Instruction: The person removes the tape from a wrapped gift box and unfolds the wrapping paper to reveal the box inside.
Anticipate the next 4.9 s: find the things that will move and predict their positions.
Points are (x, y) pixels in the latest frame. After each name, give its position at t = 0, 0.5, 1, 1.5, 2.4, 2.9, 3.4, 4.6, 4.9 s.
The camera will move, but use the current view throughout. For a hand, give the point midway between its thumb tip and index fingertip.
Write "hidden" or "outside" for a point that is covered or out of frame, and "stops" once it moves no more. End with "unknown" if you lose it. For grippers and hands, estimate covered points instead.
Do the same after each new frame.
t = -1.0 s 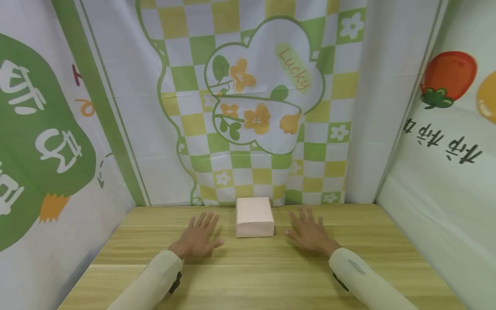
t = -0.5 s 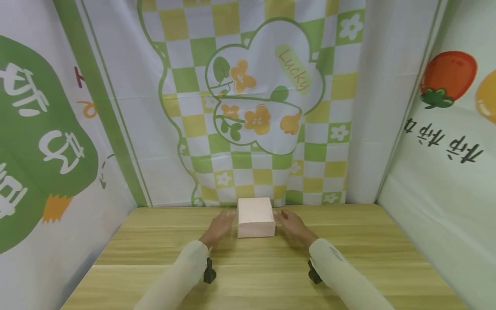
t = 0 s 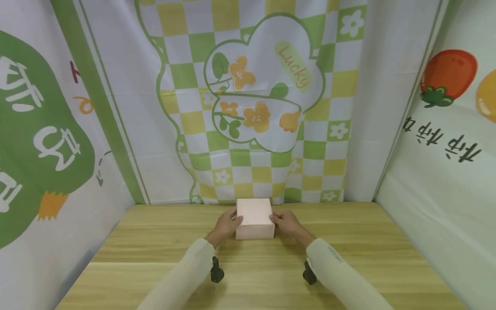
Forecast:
pink wrapped gift box: (255, 219) (257, 230) (258, 242) (258, 244) (259, 237) (258, 239) (258, 235) (261, 251) (261, 252)
left hand: (245, 210) (245, 224) (247, 239) (246, 241) (244, 216) (246, 220) (245, 223) (247, 243) (255, 240)
right hand: (274, 214) (277, 226) (279, 239) (276, 239) (279, 217) (278, 221) (279, 221) (279, 236) (276, 241)

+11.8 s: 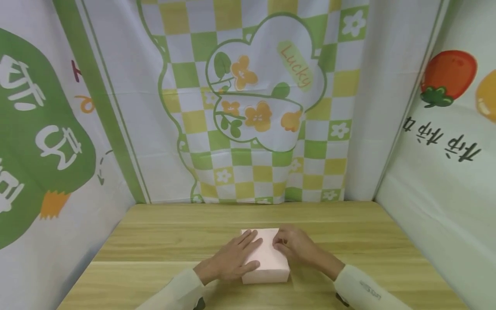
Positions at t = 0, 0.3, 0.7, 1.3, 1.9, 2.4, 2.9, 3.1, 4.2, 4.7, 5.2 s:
right hand: (277, 244) (277, 246) (275, 247) (274, 243) (276, 245) (276, 244) (276, 242) (277, 244) (283, 241) (286, 241) (293, 241)

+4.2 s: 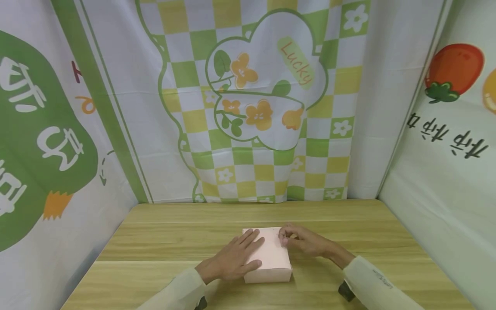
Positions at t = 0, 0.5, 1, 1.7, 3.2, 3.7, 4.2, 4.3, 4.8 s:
right hand: (285, 241) (288, 240) (295, 241) (304, 229) (278, 240) (280, 254) stops

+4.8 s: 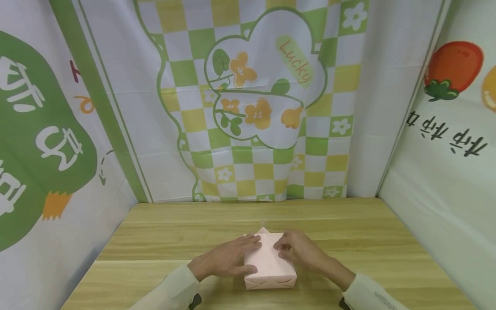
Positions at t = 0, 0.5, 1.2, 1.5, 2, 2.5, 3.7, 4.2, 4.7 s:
right hand: (281, 250) (282, 250) (280, 250) (281, 250) (280, 248) (282, 249) (287, 247) (291, 246) (299, 247)

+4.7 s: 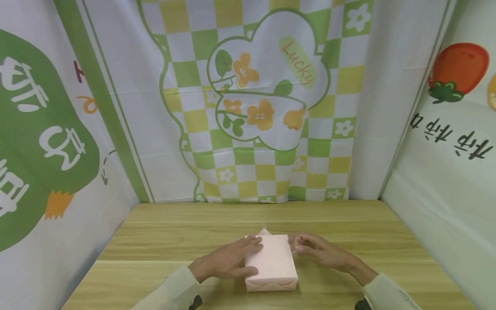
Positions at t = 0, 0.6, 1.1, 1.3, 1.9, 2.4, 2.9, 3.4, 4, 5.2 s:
right hand: (301, 249) (302, 237) (294, 246) (296, 242) (293, 233) (292, 244) (294, 254) (293, 252) (291, 251) (291, 248)

